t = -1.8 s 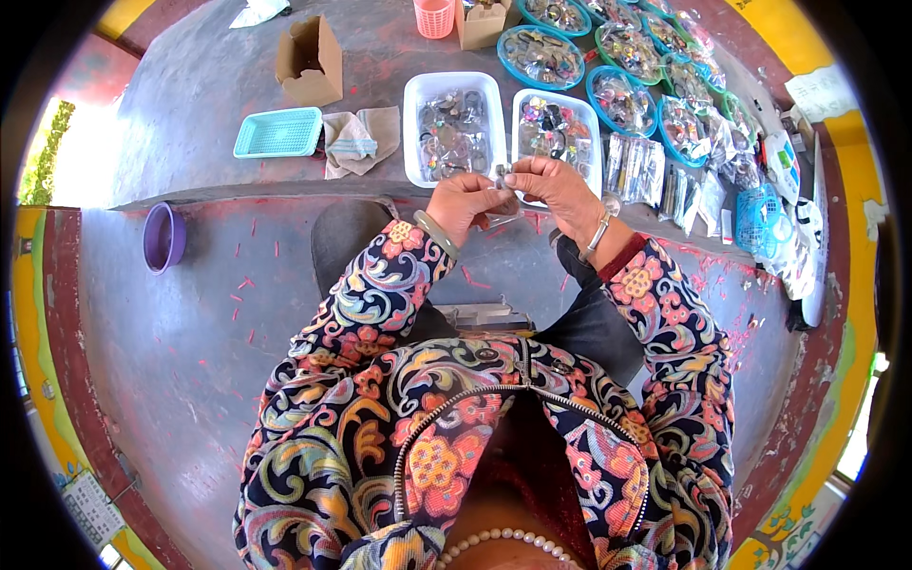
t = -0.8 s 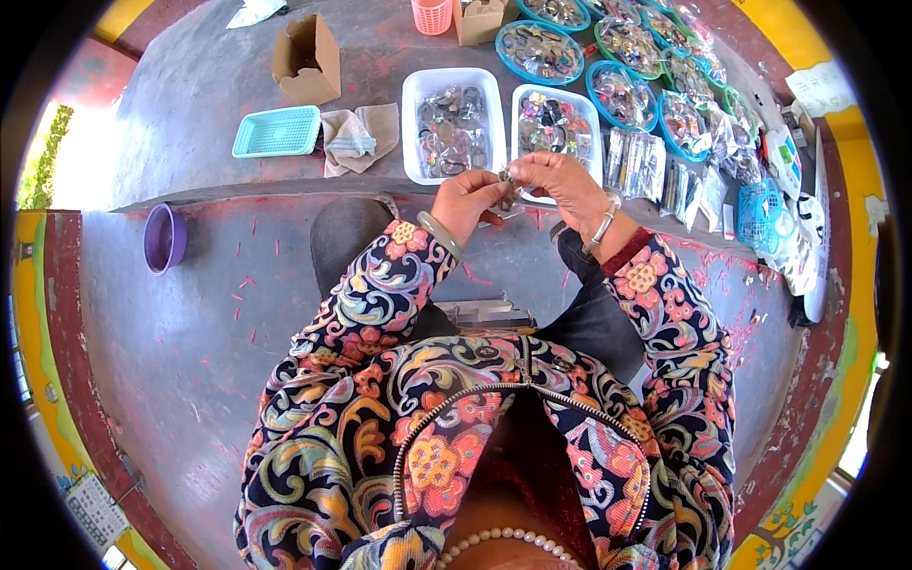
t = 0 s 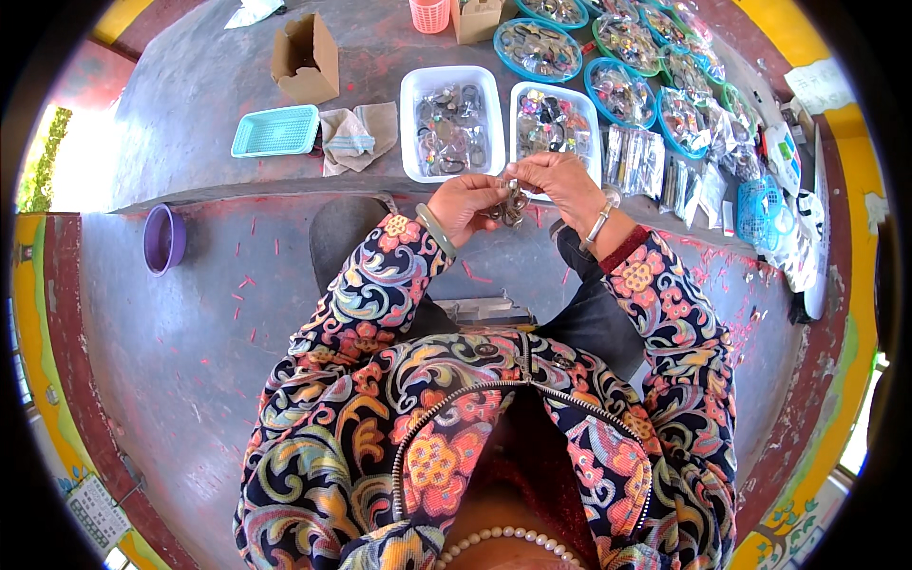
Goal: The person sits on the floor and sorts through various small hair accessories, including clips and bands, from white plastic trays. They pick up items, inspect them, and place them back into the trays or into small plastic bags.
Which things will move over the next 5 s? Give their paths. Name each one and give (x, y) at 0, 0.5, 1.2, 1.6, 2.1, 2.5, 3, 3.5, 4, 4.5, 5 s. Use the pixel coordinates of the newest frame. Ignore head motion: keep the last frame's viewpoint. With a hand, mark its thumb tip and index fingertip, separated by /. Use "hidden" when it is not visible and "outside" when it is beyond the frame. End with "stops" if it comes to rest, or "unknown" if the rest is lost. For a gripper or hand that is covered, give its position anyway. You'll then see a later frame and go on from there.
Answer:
small clear packet with metallic hair accessory: (510, 205) (508, 202) (509, 203) (499, 203) (512, 191) (510, 185) (486, 137) (454, 152) hidden hidden hidden
black hair clip in clear wrapper: (550, 107) (550, 107) (550, 107) (550, 107) (550, 107) (550, 107) (550, 107) (550, 107) (550, 107) (557, 100) (550, 87)
left hand: (502, 187)/(509, 190) (498, 185)/(502, 187) (497, 183)/(505, 186) (494, 179)/(496, 182) (508, 201)/(510, 202) (504, 201)/(503, 204) (464, 179)/(469, 172) (477, 181)/(483, 176) (479, 187)/(485, 183) (489, 199)/(497, 196) (487, 198)/(492, 196)
right hand: (515, 167)/(510, 175) (511, 173)/(508, 176) (512, 169)/(508, 175) (508, 173)/(509, 179) (516, 163)/(515, 166) (528, 167)/(527, 170) (497, 129)/(496, 129) (470, 140)/(468, 147) (605, 134)/(605, 138) (554, 119)/(565, 109) (557, 100)/(555, 103)

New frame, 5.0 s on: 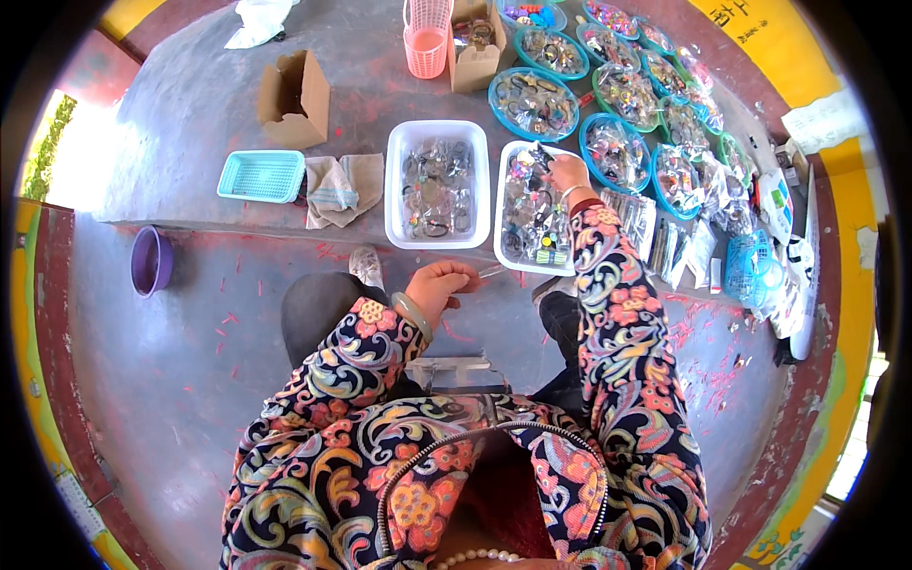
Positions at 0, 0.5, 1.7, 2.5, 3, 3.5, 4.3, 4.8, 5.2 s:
black hair clip in clear wrapper: (542, 157) (462, 296) (466, 305) (456, 287) (462, 290) (474, 296) (465, 300) (480, 289) (479, 288)
left hand: (464, 276)/(470, 273) (451, 241)/(470, 235) (471, 257)/(482, 255) (458, 242)/(470, 243) (464, 252)/(472, 244) (470, 254)/(482, 250) (457, 243)/(474, 245) (477, 266)/(486, 247) (465, 248)/(475, 241)
right hand: (549, 163)/(547, 165) (505, 265)/(501, 258) (501, 254)/(506, 257) (496, 249)/(504, 254) (502, 247)/(504, 256) (505, 239)/(510, 246) (505, 244)/(515, 257) (518, 242)/(516, 260) (511, 240)/(506, 240)

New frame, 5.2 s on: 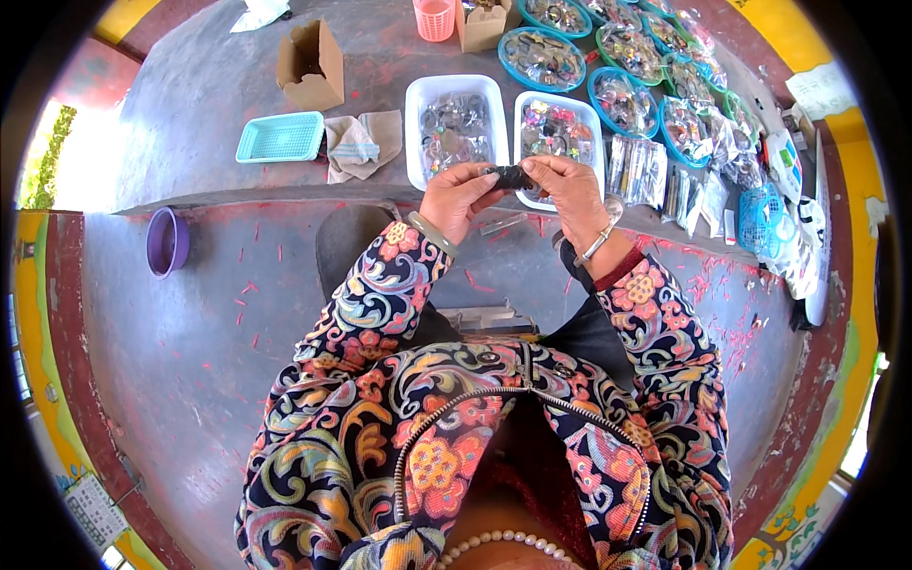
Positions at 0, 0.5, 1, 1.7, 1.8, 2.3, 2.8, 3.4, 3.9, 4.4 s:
black hair clip in clear wrapper: (510, 177) (501, 183) (510, 191) (494, 158) (478, 162) (453, 160) hidden hidden hidden hidden
left hand: (486, 175)/(494, 170) (476, 170)/(489, 171) (490, 180)/(497, 184) (513, 242)/(507, 244) (511, 243)/(504, 243) (517, 253)/(509, 253) (513, 252)/(506, 253) (507, 248)/(500, 248) stops
right hand: (529, 164)/(523, 167) (523, 171)/(524, 175) (521, 177)/(520, 181) (508, 158)/(508, 152) (489, 160)/(487, 156) (464, 159)/(466, 159) (623, 118)/(620, 123) (573, 192)/(567, 191) (566, 197)/(560, 193) (565, 198)/(563, 200)

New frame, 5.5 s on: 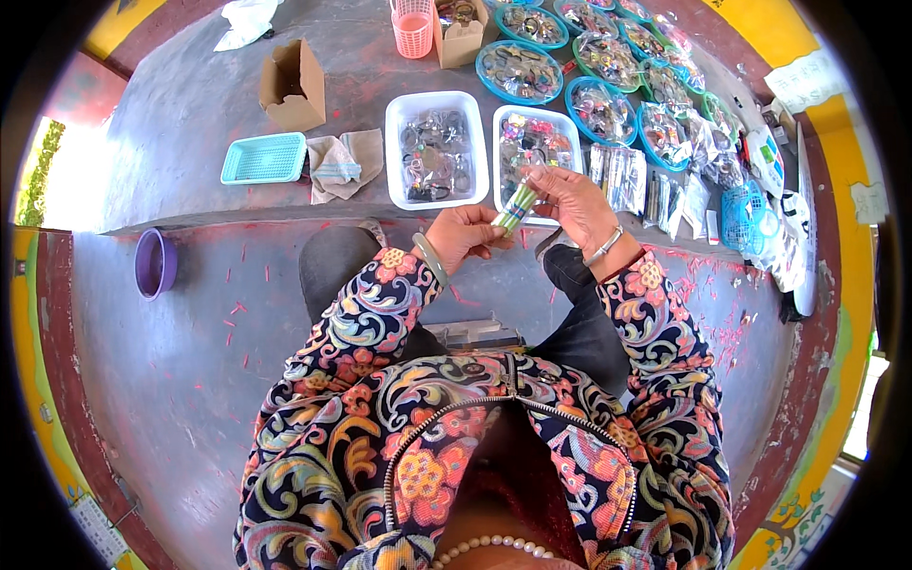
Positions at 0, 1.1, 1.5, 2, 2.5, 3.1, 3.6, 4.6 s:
green striped bow clip in clear wrapper: (516, 208) (480, 227) (475, 221) (474, 225) (476, 251) (455, 226) (457, 239) (449, 246)
left hand: (498, 228)/(504, 222) (488, 223)/(499, 217) (480, 216)/(487, 216) (485, 223)/(487, 218) (487, 232)/(486, 230) (469, 195)/(476, 192) (476, 203)/(485, 203) (478, 206)/(488, 210)
right hand: (539, 172)/(531, 175) (548, 163)/(538, 177) (535, 174)/(527, 180) (530, 183)/(522, 180) (523, 248)/(520, 240) (489, 221)/(487, 219) (496, 201)/(493, 199) (497, 206)/(489, 199)

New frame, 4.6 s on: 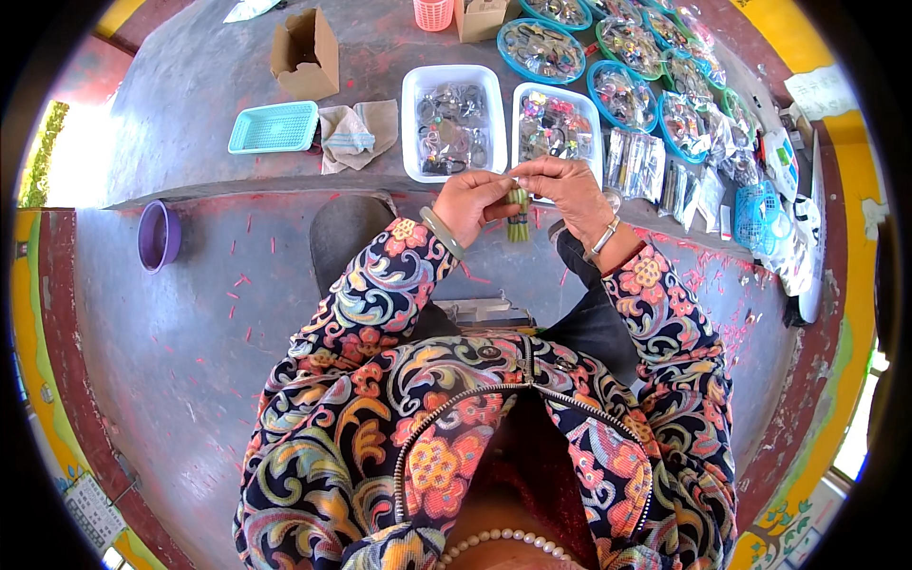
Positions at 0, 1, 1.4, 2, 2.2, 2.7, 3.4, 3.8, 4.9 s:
green striped bow clip in clear wrapper: (517, 214) (514, 209) (517, 210) (518, 210) (514, 208) (517, 211) (516, 215) (524, 188) (522, 177)
left hand: (503, 181)/(512, 186) (497, 178)/(508, 174) (502, 181)/(512, 182) (508, 183)/(515, 188) (504, 182)/(510, 183) (501, 179)/(509, 181) (503, 181)/(508, 190) (506, 186)/(512, 193) (489, 175)/(492, 182)
right hand: (523, 182)/(514, 175) (537, 171)/(522, 165) (522, 181)/(523, 181) (523, 177)/(521, 180) (519, 178)/(521, 182) (520, 180)/(524, 182) (520, 184)/(527, 184) (543, 156)/(543, 164) (552, 168)/(553, 172)

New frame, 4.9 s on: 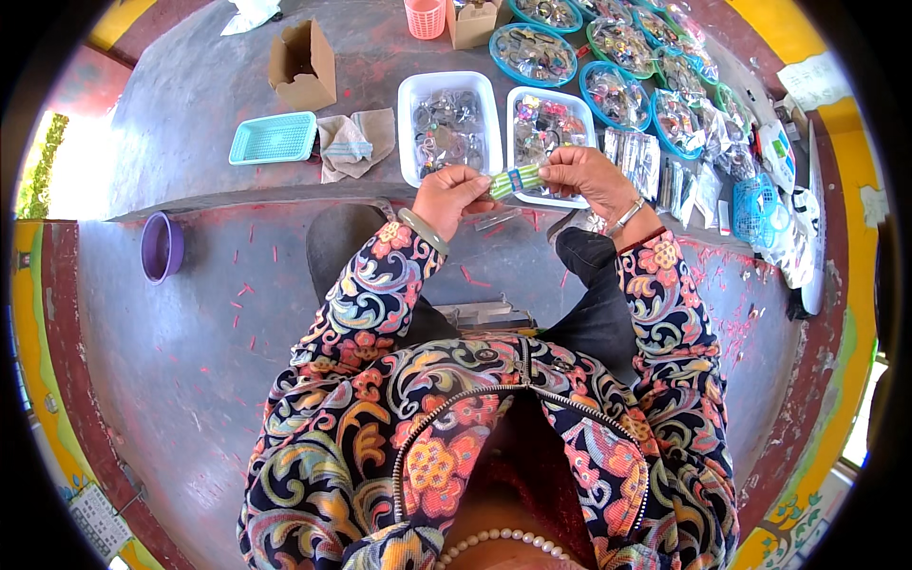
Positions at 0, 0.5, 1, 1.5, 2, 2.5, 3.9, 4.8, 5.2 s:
green striped bow clip in clear wrapper: (516, 180) (516, 174) (519, 174) (511, 181) (510, 188) (508, 203) (504, 158) (468, 105) (468, 105)
left hand: (483, 179)/(487, 185) (479, 173)/(485, 175) (482, 173)/(487, 175) (500, 194)/(500, 192) (508, 208)/(510, 202) (510, 216)/(511, 217) (440, 170)/(443, 161) (486, 205)/(497, 204) (480, 199)/(490, 198)
right hand: (544, 169)/(547, 174) (546, 160)/(541, 172) (534, 171)/(528, 169) (534, 171)/(529, 169) (531, 177)/(527, 174) (515, 191)/(514, 190) (527, 163)/(527, 165) (518, 130)/(517, 136) (591, 125)/(590, 130)

